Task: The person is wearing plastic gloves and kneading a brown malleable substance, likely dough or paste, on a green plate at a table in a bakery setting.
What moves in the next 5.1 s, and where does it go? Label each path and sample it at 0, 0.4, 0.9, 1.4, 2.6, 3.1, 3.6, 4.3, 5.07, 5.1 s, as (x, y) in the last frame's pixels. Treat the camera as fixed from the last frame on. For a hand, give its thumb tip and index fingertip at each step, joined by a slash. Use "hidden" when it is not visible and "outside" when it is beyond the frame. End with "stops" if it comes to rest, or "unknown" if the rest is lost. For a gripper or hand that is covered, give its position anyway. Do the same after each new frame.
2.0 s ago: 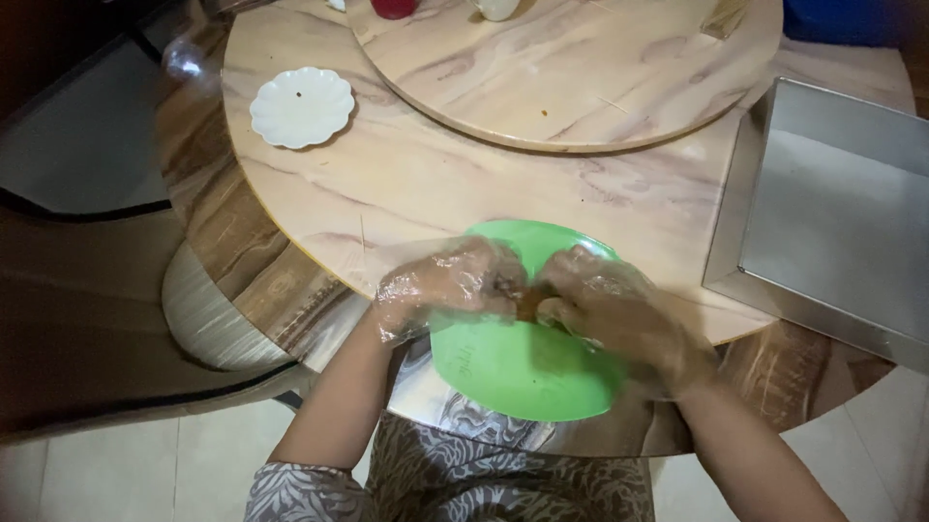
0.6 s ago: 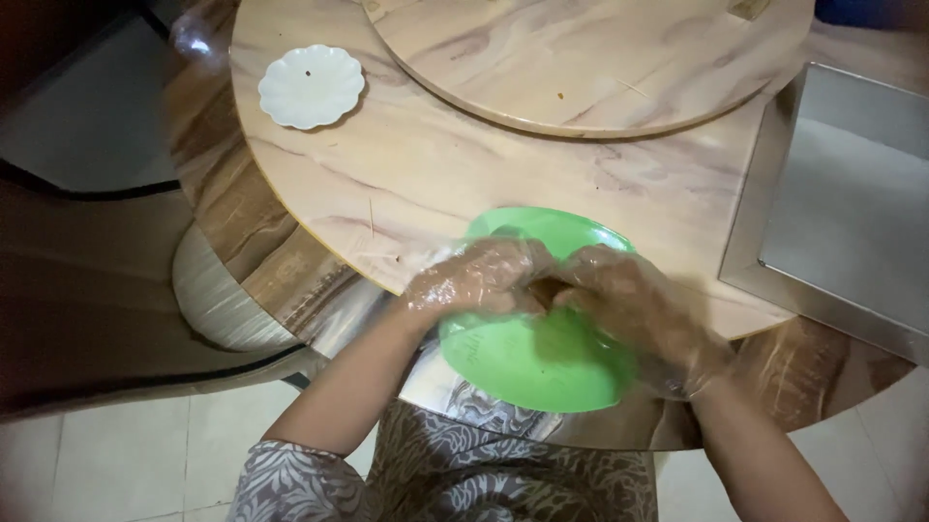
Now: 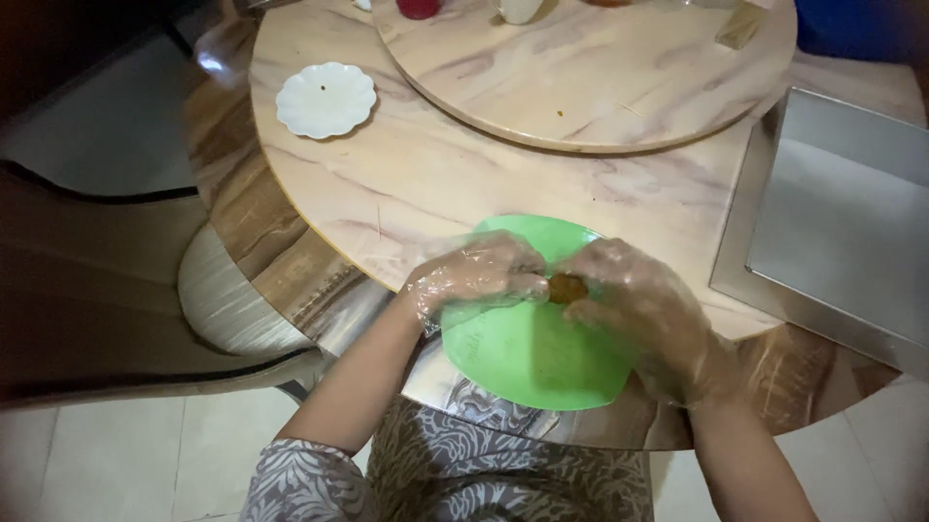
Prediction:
brown dough: (563, 289) (548, 284) (563, 272) (563, 290) (536, 288) (540, 283) (561, 275) (526, 285) stops
left hand: (544, 280)/(545, 284) (538, 295)/(547, 276) (552, 284)/(553, 271) (549, 307)/(553, 269) (519, 279)/(535, 271) (511, 302)/(538, 262) (547, 284)/(552, 270) (523, 264)/(523, 251) (520, 293)/(531, 285) (519, 293)/(529, 286)
right hand: (559, 293)/(560, 283) (564, 296)/(558, 275) (556, 294)/(555, 278) (540, 310)/(540, 281) (553, 286)/(553, 270) (561, 303)/(542, 270) (566, 267)/(573, 269) (520, 313)/(537, 276) (542, 291)/(535, 286) (542, 291)/(534, 283)

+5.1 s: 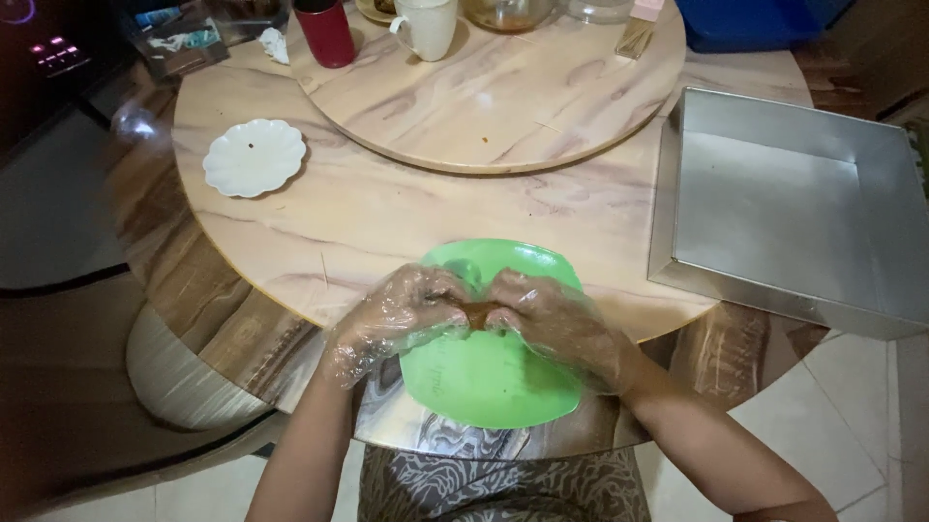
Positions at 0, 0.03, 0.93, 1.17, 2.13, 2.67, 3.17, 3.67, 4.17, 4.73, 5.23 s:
brown dough: (478, 313) (477, 315) (488, 309) (499, 298) (498, 299) (501, 304) (475, 314) (483, 320) (488, 313) (491, 317) (490, 328)
left hand: (467, 319)/(477, 309) (467, 320)/(476, 311) (493, 332)/(508, 273) (509, 314)/(511, 290) (505, 317)/(509, 282) (494, 315)/(492, 305) (477, 328)/(489, 304) (487, 335)/(485, 312) (493, 324)/(482, 322) (445, 345)/(459, 312) (448, 329)/(457, 313)
right hand: (492, 312)/(486, 307) (492, 312)/(484, 305) (497, 316)/(484, 297) (496, 319)/(494, 299) (515, 300)/(495, 281) (485, 318)/(491, 315) (494, 322)/(504, 328) (484, 336)/(492, 320) (506, 317)/(508, 305) (538, 331)/(518, 309) (545, 341)/(523, 320)

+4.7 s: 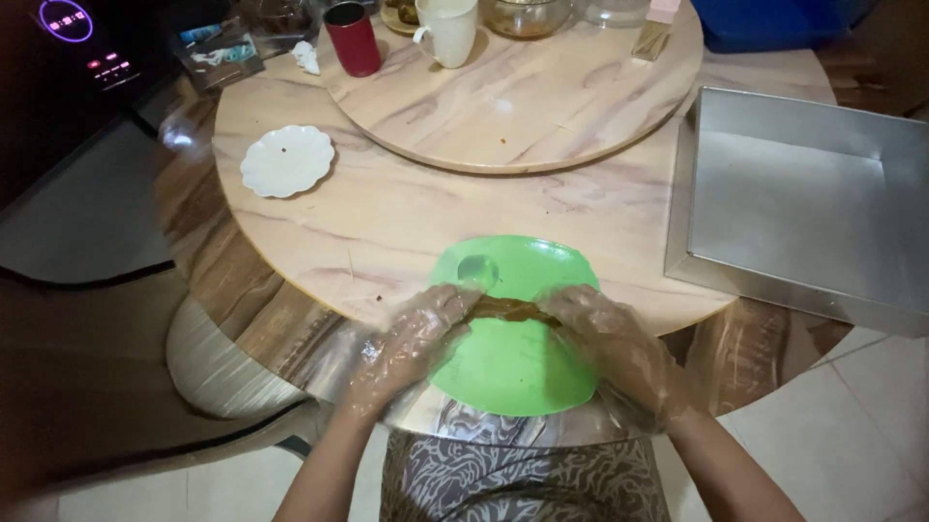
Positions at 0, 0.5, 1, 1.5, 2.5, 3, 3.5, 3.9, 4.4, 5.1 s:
brown dough: (509, 309) (509, 319) (507, 314) (500, 318) (498, 317) (512, 314) (510, 318) (508, 316) (508, 311) (511, 285)
left hand: (465, 336)/(479, 305) (468, 322)/(477, 306) (461, 326)/(470, 303) (461, 331)/(470, 310) (466, 333)/(478, 307) (468, 333)/(481, 312) (466, 336)/(480, 312) (499, 347)/(498, 328) (501, 318)/(497, 314) (529, 312)/(510, 260)
right hand: (554, 321)/(536, 301) (561, 329)/(539, 310) (802, 407)/(813, 408) (528, 338)/(528, 289) (532, 340)/(524, 289) unknown

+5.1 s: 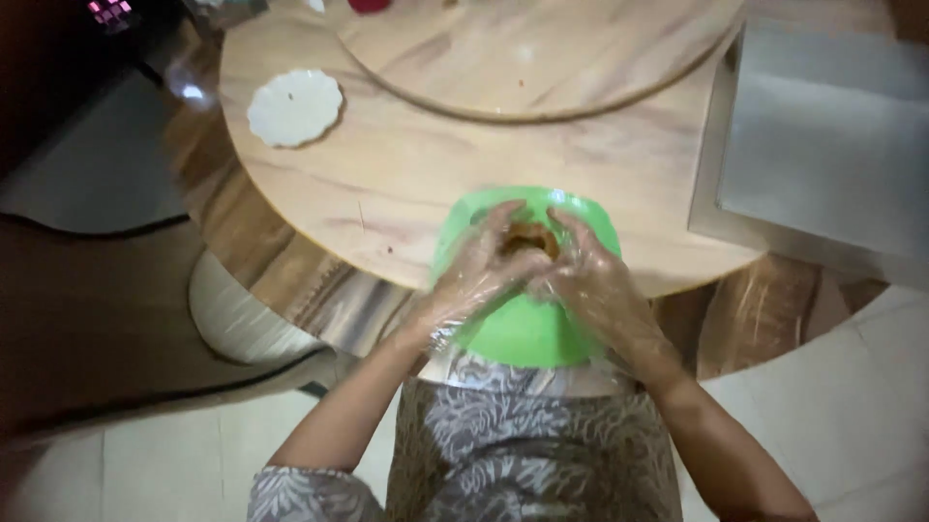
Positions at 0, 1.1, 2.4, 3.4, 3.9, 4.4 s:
brown dough: (530, 238) (516, 270) (525, 262) (533, 267) (529, 269) (524, 267)
left hand: (548, 265)/(529, 212) (516, 300)/(518, 231) (527, 275)/(519, 271) (535, 266)/(524, 283) (519, 281)/(516, 260) (517, 282)/(519, 277)
right hand: (551, 286)/(556, 212) (517, 284)/(508, 233) (541, 251)/(529, 250) (539, 274)/(541, 269) (547, 267)/(546, 263) (547, 296)/(533, 260)

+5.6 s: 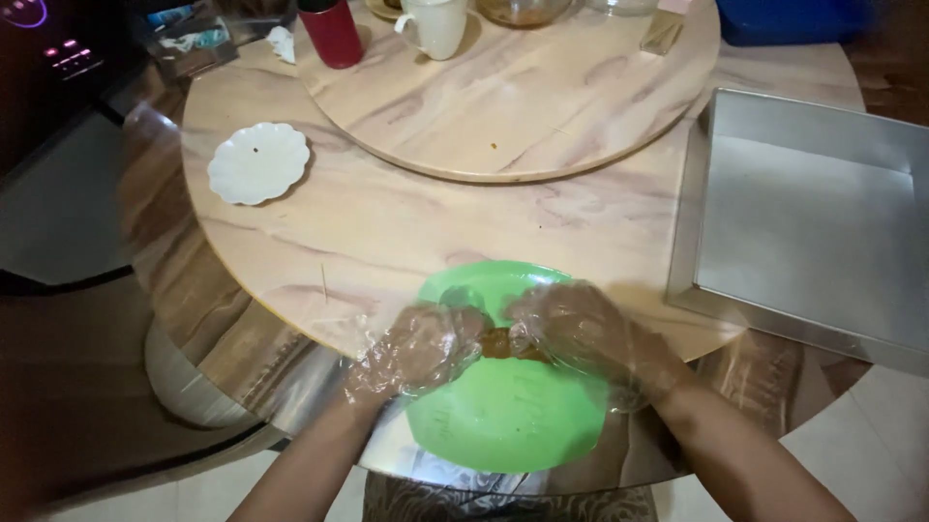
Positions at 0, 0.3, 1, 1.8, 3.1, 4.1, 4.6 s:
brown dough: (498, 342) (482, 332) (495, 348) (504, 338) (506, 339) (469, 331) (484, 333)
left hand: (482, 331)/(484, 336) (488, 341)/(481, 331) (499, 363)/(481, 351) (518, 329)/(506, 349) (508, 328)/(492, 338) (463, 354)/(473, 318) (482, 351)/(483, 330)
right hand: (530, 328)/(512, 295) (495, 362)/(491, 331) (504, 390)/(507, 351) (515, 356)/(519, 351) (526, 345)/(528, 340) (493, 359)/(501, 321) (516, 333)/(519, 342)

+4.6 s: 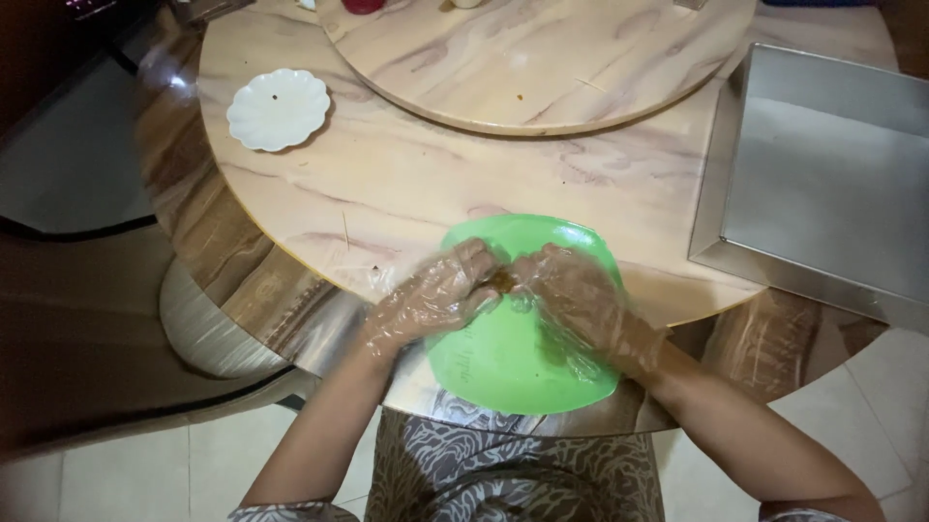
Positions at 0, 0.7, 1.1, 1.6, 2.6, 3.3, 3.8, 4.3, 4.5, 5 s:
brown dough: (502, 280) (517, 303) (519, 314) (517, 292) (530, 309) (509, 293) (520, 302) (519, 305) (513, 302) (528, 299)
left hand: (503, 293)/(504, 273) (523, 341)/(497, 270) (519, 352)/(516, 276) (514, 306)/(520, 287) (524, 312)/(525, 288) (512, 323)/(526, 268) (514, 319)/(539, 272) (509, 314)/(513, 297) (519, 331)/(521, 281) (528, 306)/(530, 301)
right hand: (532, 284)/(535, 292) (548, 359)/(541, 295) (523, 347)/(502, 260) (524, 304)/(521, 278) (539, 283)/(522, 273) (523, 308)/(507, 276) (534, 270)/(524, 273) (526, 320)/(523, 288) (536, 303)/(524, 288) (512, 322)/(516, 293)

